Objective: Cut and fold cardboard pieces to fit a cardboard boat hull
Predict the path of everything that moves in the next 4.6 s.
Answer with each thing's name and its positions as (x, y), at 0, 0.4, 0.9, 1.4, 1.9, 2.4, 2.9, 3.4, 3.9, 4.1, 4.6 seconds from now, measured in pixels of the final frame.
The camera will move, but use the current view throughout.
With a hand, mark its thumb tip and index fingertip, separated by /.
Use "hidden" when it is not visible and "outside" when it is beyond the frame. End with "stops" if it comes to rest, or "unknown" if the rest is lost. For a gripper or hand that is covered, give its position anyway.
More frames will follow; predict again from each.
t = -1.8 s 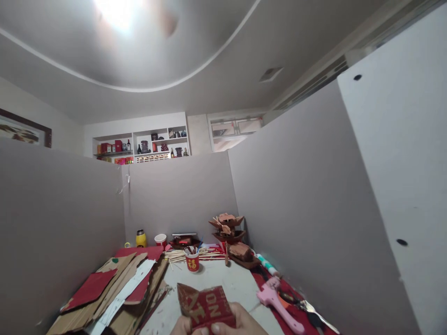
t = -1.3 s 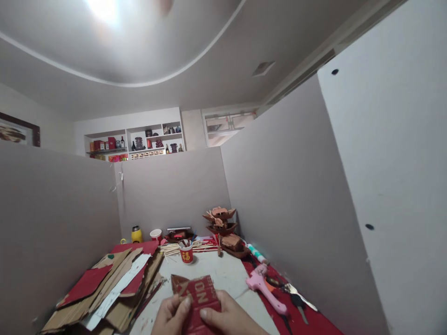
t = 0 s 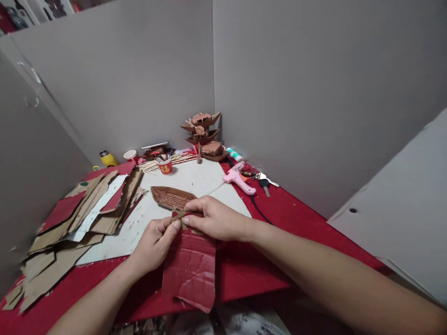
red printed cardboard piece: (191, 259) (186, 256) (186, 255) (174, 200) (164, 215) (171, 226) (176, 227) (175, 231) (179, 238) (179, 238) (183, 249)
left hand: (181, 222)/(175, 240) (181, 215)/(177, 232) (175, 215)/(175, 230) (177, 221)/(183, 215) (167, 213)/(169, 198) (174, 224)/(175, 210) (176, 219)/(181, 215) (175, 220)/(179, 221) (175, 223)/(182, 217) (177, 225)/(183, 218) (170, 221)/(179, 227)
right hand: (185, 220)/(185, 229) (184, 214)/(186, 224) (183, 213)/(180, 220) (192, 184)/(198, 186) (174, 214)/(178, 225) (175, 213)/(190, 226) (176, 216)/(187, 227) (182, 219)/(191, 231) (179, 216)/(180, 225) (174, 217)/(173, 220) unknown

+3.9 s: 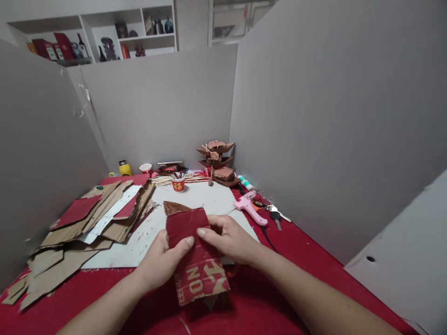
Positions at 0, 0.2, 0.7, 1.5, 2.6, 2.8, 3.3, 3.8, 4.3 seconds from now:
red printed cardboard piece: (196, 254) (195, 254) (198, 266) (196, 276) (194, 270) (195, 283) (191, 279) (194, 232) (179, 228)
left hand: (194, 237)/(198, 233) (196, 240)/(199, 234) (190, 235)/(194, 243) (184, 229)/(193, 245) (191, 231)/(194, 245) (197, 241)/(196, 257) (194, 239)/(187, 255) (179, 222)/(184, 228) (184, 228)/(185, 218)

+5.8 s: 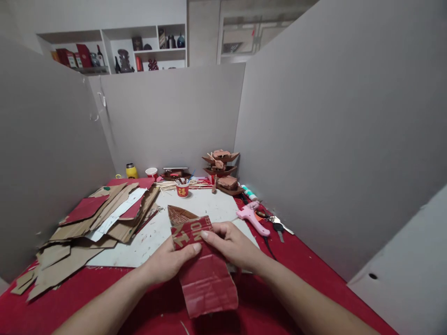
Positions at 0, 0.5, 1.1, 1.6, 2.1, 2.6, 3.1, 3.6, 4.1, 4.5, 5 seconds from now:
red printed cardboard piece: (203, 263) (201, 260) (197, 273) (198, 272) (202, 268) (198, 277) (198, 284) (192, 246) (192, 226) (184, 234) (186, 233)
left hand: (200, 243)/(205, 235) (200, 237)/(206, 233) (198, 239)/(203, 242) (198, 237)/(199, 247) (195, 237)/(197, 248) (196, 237)/(200, 249) (201, 248)/(192, 264) (180, 223)/(186, 229) (188, 228)/(191, 226) (188, 230)/(189, 224) (194, 232)/(192, 225)
right hand: (200, 234)/(200, 248) (200, 234)/(202, 248) (201, 237)/(210, 253) (198, 237)/(206, 254) (198, 237)/(203, 250) (203, 236)/(200, 236) (206, 250)/(207, 254) (205, 229)/(204, 235) (207, 217)/(205, 222) (197, 250)/(204, 270) (195, 247)/(197, 260)

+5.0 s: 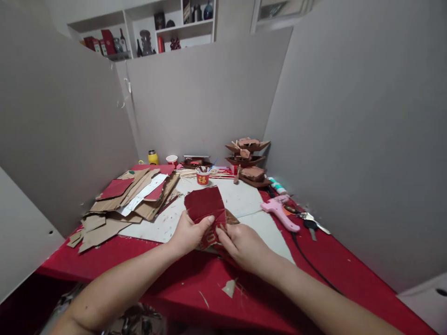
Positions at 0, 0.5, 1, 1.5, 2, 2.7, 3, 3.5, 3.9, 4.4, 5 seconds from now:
red printed cardboard piece: (208, 216) (205, 215) (211, 223) (218, 229) (218, 230) (221, 237) (223, 254) (224, 254) (220, 248) (219, 248) (219, 256)
left hand: (217, 216)/(215, 210) (214, 216)/(214, 212) (215, 220)/(215, 225) (223, 222)/(226, 217) (215, 215)/(217, 229) (221, 227)/(216, 241) (221, 230)/(224, 234) (216, 237)/(219, 244) (219, 225)/(225, 231) (218, 222)/(219, 233) (220, 224)/(217, 236)
right hand: (217, 230)/(218, 242) (218, 227)/(224, 243) (224, 229)/(216, 232) (222, 218)/(213, 222) (220, 221)/(216, 229) (219, 228)/(222, 238) (219, 239)/(213, 237) (218, 243)/(228, 255) (220, 228)/(222, 240) (219, 229)/(218, 240) (220, 225)/(218, 233)

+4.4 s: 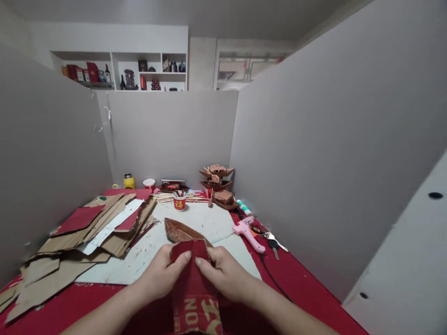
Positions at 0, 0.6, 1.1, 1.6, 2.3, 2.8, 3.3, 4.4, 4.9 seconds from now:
red printed cardboard piece: (195, 284) (195, 294) (194, 296) (196, 282) (197, 279) (197, 273) (195, 274) (198, 228) (160, 217)
left hand: (193, 253)/(195, 265) (195, 255)/(193, 269) (195, 255)/(194, 270) (191, 250)/(195, 265) (191, 253)/(194, 263) (191, 250)/(185, 269) (195, 250)/(194, 264) (168, 224)/(174, 222) (162, 217)/(162, 212)
right hand: (194, 261)/(193, 273) (195, 255)/(193, 265) (195, 253)/(197, 267) (199, 244)/(198, 250) (198, 249)/(196, 253) (200, 248)/(196, 252) (201, 252)/(196, 257) (214, 225)/(208, 226) (203, 231)/(199, 229)

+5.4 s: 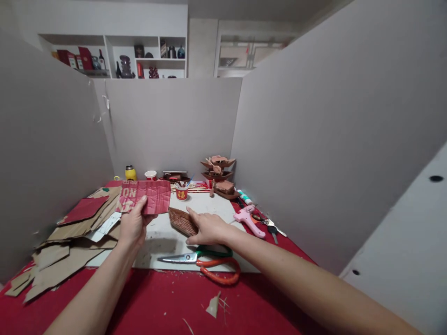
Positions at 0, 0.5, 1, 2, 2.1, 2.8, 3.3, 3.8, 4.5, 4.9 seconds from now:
red printed cardboard piece: (145, 197) (146, 198) (172, 212) (199, 244) (201, 237) (216, 188) (195, 204) (194, 205) (193, 210) (193, 211)
brown cardboard boat hull: (186, 222) (188, 211) (189, 210) (194, 207) (194, 207) (191, 208) (206, 212) stops
left hand: (147, 198)/(145, 195) (147, 196)/(142, 193) (174, 209)/(172, 204) (198, 240)/(203, 234) (196, 228)/(200, 232) (184, 216)/(190, 219) (174, 196)/(172, 204) (184, 197)/(183, 194) (183, 207)/(185, 206) (180, 210)/(185, 211)
right hand: (189, 244)/(186, 208) (197, 217)/(188, 195) (192, 207)/(186, 213) (204, 235)/(196, 227) (205, 227)/(197, 218) (212, 193)/(211, 197) (198, 204)/(197, 206) (199, 209)/(196, 208) (203, 207)/(196, 209) (205, 208)/(196, 210)

